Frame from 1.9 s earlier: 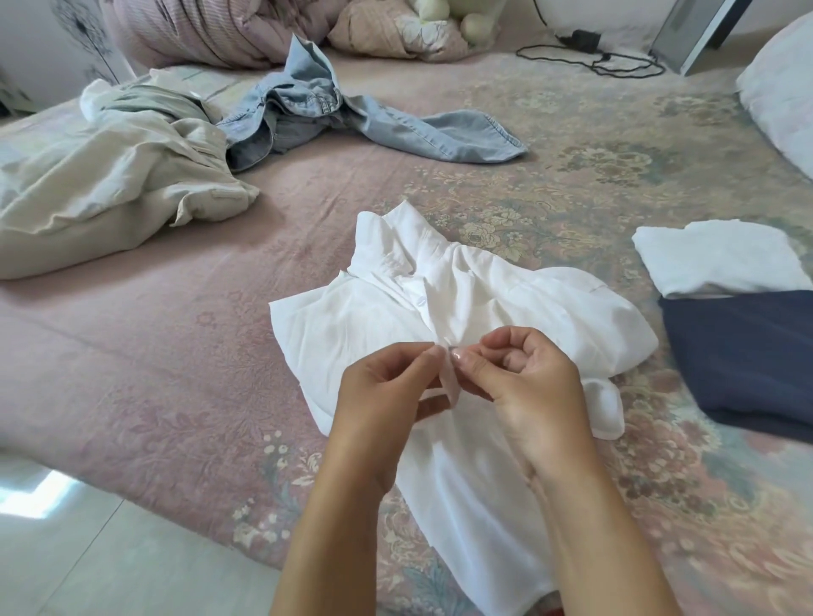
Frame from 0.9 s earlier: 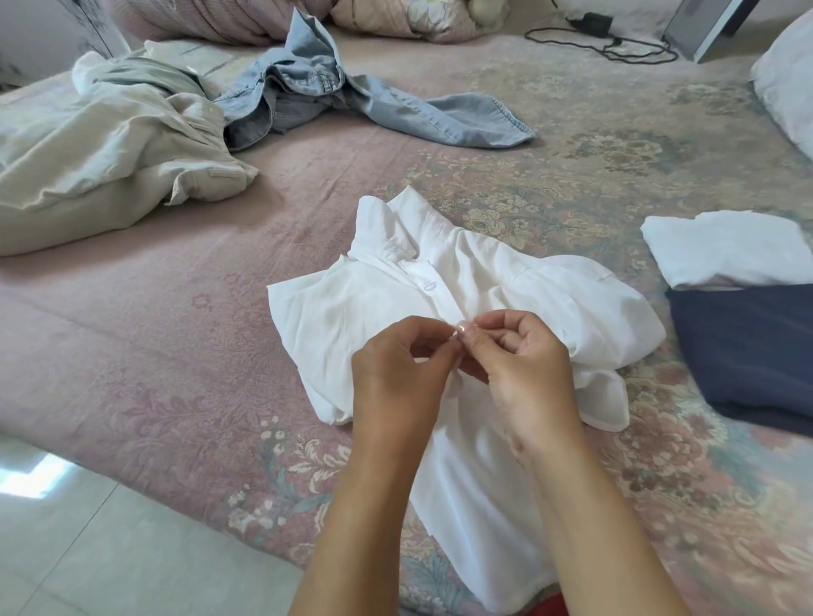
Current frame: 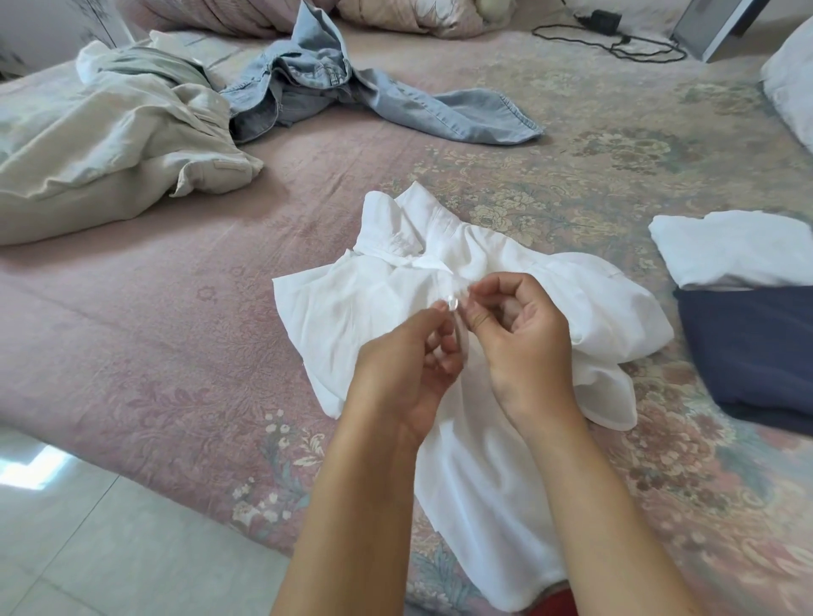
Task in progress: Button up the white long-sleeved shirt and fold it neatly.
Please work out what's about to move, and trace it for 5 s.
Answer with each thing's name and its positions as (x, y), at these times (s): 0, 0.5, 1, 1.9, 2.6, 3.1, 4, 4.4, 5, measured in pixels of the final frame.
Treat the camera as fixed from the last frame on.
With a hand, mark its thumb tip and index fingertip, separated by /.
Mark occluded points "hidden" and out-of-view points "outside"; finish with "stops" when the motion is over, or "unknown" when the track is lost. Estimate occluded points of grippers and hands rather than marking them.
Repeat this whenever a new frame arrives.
white long-sleeved shirt: (460, 323) (473, 321) (459, 323) (464, 333) (464, 341) (459, 349) (452, 346) (450, 343) (445, 347)
left hand: (452, 308)/(458, 313) (463, 310)/(425, 284) (427, 335)/(417, 298) (423, 356)/(417, 325) (455, 364)/(409, 330) (422, 331)/(424, 365) (431, 331)/(440, 332) (431, 321)/(439, 326) (429, 324)/(439, 328)
right hand: (458, 302)/(475, 293) (458, 228)/(470, 216) (470, 221)/(467, 209) (510, 299)/(522, 309) (499, 320)/(496, 346) (464, 355)/(477, 336) (456, 336)/(469, 322) (455, 333)/(464, 320) (449, 329)/(466, 317)

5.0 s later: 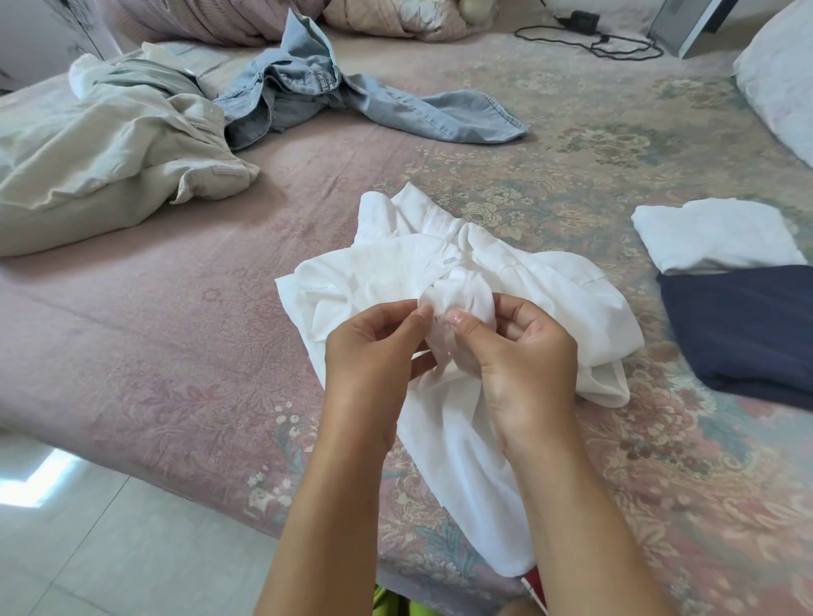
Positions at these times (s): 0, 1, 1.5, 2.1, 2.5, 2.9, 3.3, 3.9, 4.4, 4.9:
white long-sleeved shirt: (445, 330) (449, 316) (457, 346) (454, 338) (459, 336) (456, 336) (454, 334) (451, 334) stops
left hand: (428, 310)/(438, 313) (438, 327)/(405, 293) (447, 328)/(428, 306) (441, 321)/(426, 317) (448, 317)/(451, 324) (446, 319)/(448, 339) (438, 310)/(437, 319) (403, 275)/(411, 291) (384, 299)/(370, 282) (411, 329)/(380, 330)
right hand: (447, 314)/(462, 302) (447, 318)/(458, 310) (449, 309)/(459, 310) (454, 306)/(458, 299) (460, 304)/(467, 297) (457, 303)/(455, 291) (465, 293)/(464, 290) (430, 223)/(454, 230) (455, 223)/(466, 226) (449, 336)/(463, 337)

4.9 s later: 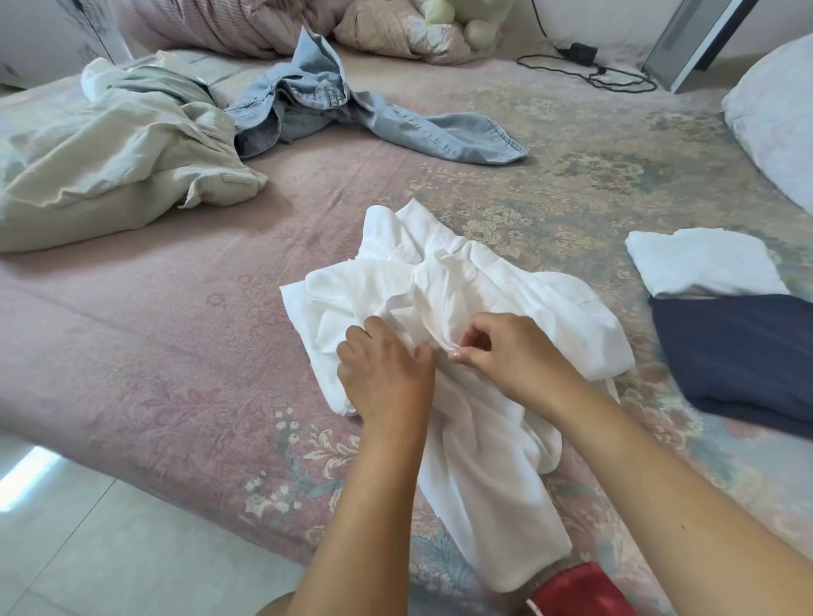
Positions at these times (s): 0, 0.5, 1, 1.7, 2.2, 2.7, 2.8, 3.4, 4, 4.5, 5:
white long-sleeved shirt: (447, 349) (454, 339) (456, 343) (459, 348) (460, 348) (460, 353) (458, 356) (461, 325) (462, 325) (460, 350) (463, 340)
left hand: (412, 341)/(381, 341) (403, 318)/(418, 323) (443, 331)/(461, 341) (448, 332)/(460, 338) (447, 331)/(455, 339) (456, 345)/(449, 345) (453, 345)/(436, 343) (465, 343)/(450, 341) (468, 350)/(460, 343) (447, 331)/(459, 353) (473, 351)/(459, 326)
right hand: (449, 350)/(463, 351) (475, 317)/(480, 321) (467, 330)/(472, 317) (467, 330)/(503, 336) (464, 329)/(502, 339) (463, 339)/(491, 343) (462, 336)/(486, 341) (471, 321)/(480, 323) (471, 330)/(493, 328) (465, 329)/(480, 326) (484, 329)/(485, 315)

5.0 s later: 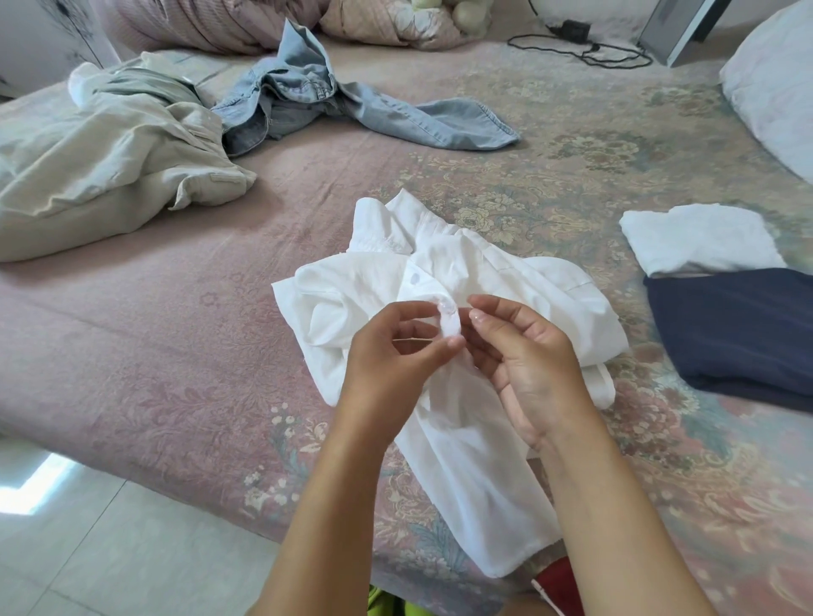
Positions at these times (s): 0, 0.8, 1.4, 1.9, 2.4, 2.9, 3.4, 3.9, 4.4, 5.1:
white long-sleeved shirt: (450, 328) (441, 337) (432, 341) (448, 341) (434, 338) (435, 337) (431, 334) (433, 323) (437, 337) (430, 337)
left hand: (460, 338)/(446, 313) (377, 314)/(378, 289) (392, 325)/(386, 308) (439, 334)/(440, 353) (392, 304)/(403, 312) (387, 300)/(402, 314) (399, 305)/(410, 320) (432, 330)/(417, 317) (434, 313)/(425, 324) (409, 313)/(419, 321)
right hand: (471, 316)/(471, 302) (438, 378)/(443, 355) (447, 340)/(445, 355) (471, 311)/(460, 321) (436, 357)/(442, 354) (466, 312)/(491, 330) (448, 322)/(440, 305) (432, 331)/(433, 337) (453, 317)/(458, 329) (439, 318)/(436, 331)

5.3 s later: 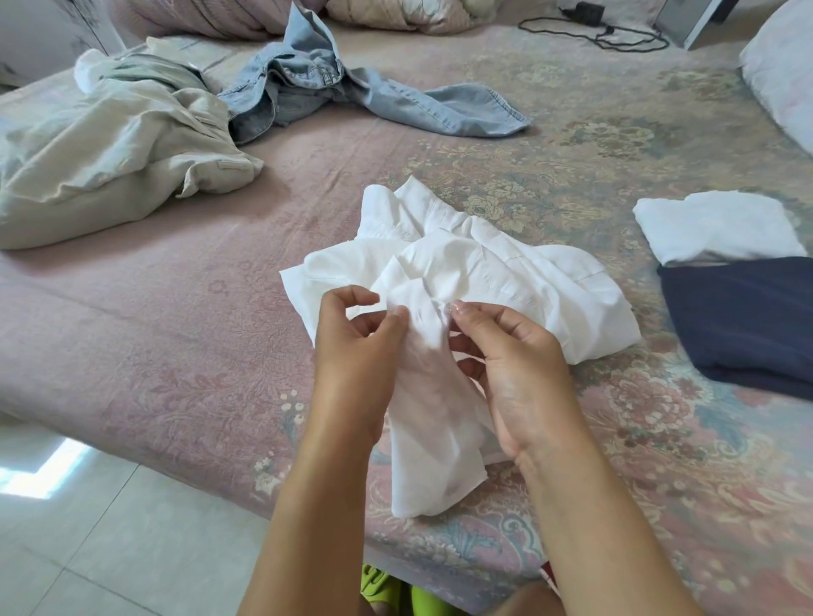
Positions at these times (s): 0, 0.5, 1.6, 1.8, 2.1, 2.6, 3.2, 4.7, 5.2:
left hand: (399, 303)/(386, 297) (427, 288)/(431, 337) (410, 308)/(410, 316) (410, 306)/(411, 315) (418, 310)/(417, 317) (429, 312)/(418, 304) (435, 336)/(445, 335) (422, 314)/(427, 332) (419, 327)/(426, 337)
right hand: (449, 306)/(449, 315) (447, 309)/(450, 311) (437, 315)/(442, 311) (430, 318)/(436, 313) (436, 318)/(440, 311) (441, 316)/(438, 311) (442, 315)/(437, 320) (431, 319)/(439, 306) (427, 330)/(443, 320)

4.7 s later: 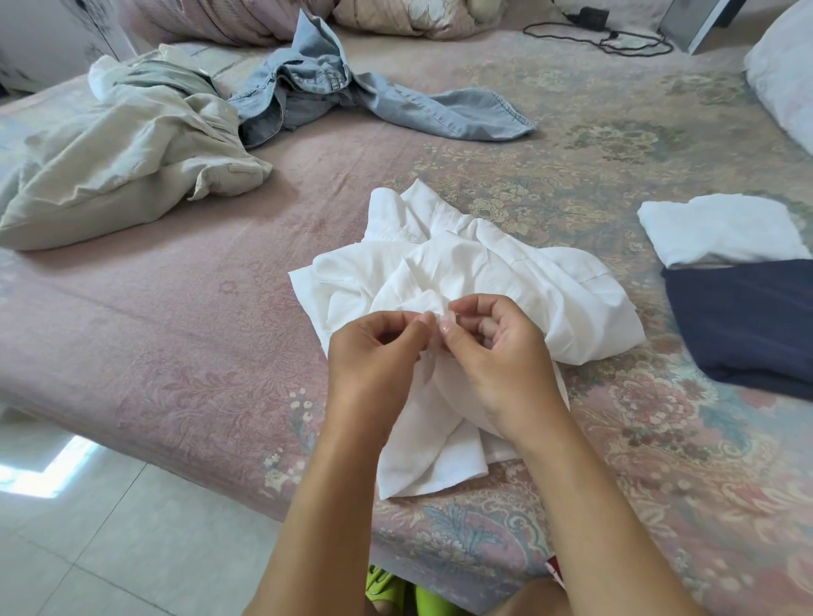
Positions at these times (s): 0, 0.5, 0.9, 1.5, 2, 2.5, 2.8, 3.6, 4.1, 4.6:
white long-sleeved shirt: (442, 311) (438, 318) (439, 324) (459, 335) (468, 347) (457, 300) (443, 292) outside hidden hidden
left hand: (430, 313)/(435, 331) (427, 326)/(434, 336) (399, 319)/(402, 327) (427, 425)/(405, 418) (450, 310)/(433, 255) (431, 301)/(429, 276) (396, 210)/(373, 205) outside unknown
right hand: (439, 319)/(447, 305) (435, 329)/(451, 319) (442, 340)/(453, 331) (503, 421)/(504, 393) (491, 300)/(494, 251) (452, 196)/(461, 189) (436, 201)/(446, 197) outside unknown

